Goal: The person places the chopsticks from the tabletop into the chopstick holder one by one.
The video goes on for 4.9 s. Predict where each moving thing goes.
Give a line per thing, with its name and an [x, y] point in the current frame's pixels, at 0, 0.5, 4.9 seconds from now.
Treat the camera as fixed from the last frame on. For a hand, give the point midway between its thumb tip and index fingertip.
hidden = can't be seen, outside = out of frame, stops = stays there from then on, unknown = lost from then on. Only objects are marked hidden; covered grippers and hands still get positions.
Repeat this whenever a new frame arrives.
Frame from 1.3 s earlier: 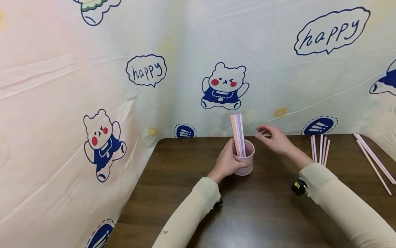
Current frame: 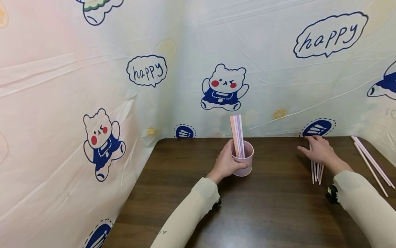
peach chopstick: [322, 169] [322, 169] [314, 151]
right hand: [298, 142] [310, 146] [308, 138]

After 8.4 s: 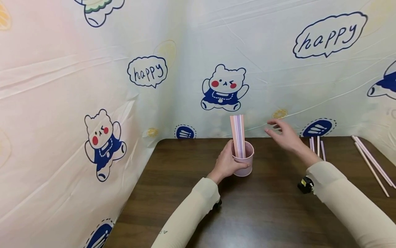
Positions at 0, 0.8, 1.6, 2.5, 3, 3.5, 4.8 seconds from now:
purple chopstick: [324, 154] [324, 154] [324, 154] hidden hidden hidden [272, 117]
right hand: [262, 127] [297, 136] [320, 149] unknown

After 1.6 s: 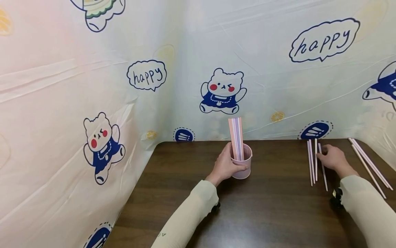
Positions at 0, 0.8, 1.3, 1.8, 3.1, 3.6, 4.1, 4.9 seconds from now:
purple chopstick: [323, 167] hidden hidden hidden [269, 119] [254, 125] [247, 134] [244, 138]

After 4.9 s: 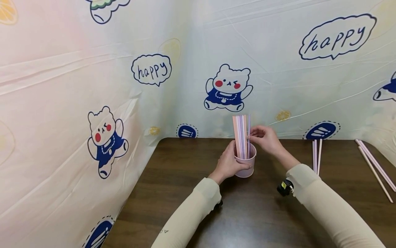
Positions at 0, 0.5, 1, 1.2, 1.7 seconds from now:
right hand: [243, 135] [242, 136] [255, 131] [262, 130] [284, 136]

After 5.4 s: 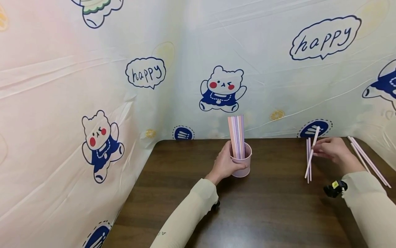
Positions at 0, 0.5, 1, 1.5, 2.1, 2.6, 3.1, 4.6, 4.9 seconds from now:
white chopstick: [312, 152] [299, 138] [281, 122] [265, 117] [251, 128] [244, 134] stops
right hand: [307, 147] [294, 132] [278, 117] [261, 112] [245, 123] [239, 133] [238, 138] [286, 136] [295, 139]

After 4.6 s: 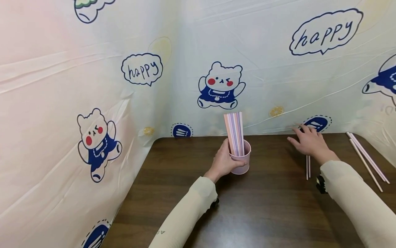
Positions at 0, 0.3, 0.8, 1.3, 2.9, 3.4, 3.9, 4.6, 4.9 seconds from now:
pink chopstick: [309, 163] [309, 163] [309, 163] [321, 157] hidden hidden [314, 159] [291, 135] [278, 122]
right hand: [286, 133] [294, 136] [308, 144] [301, 152] unknown

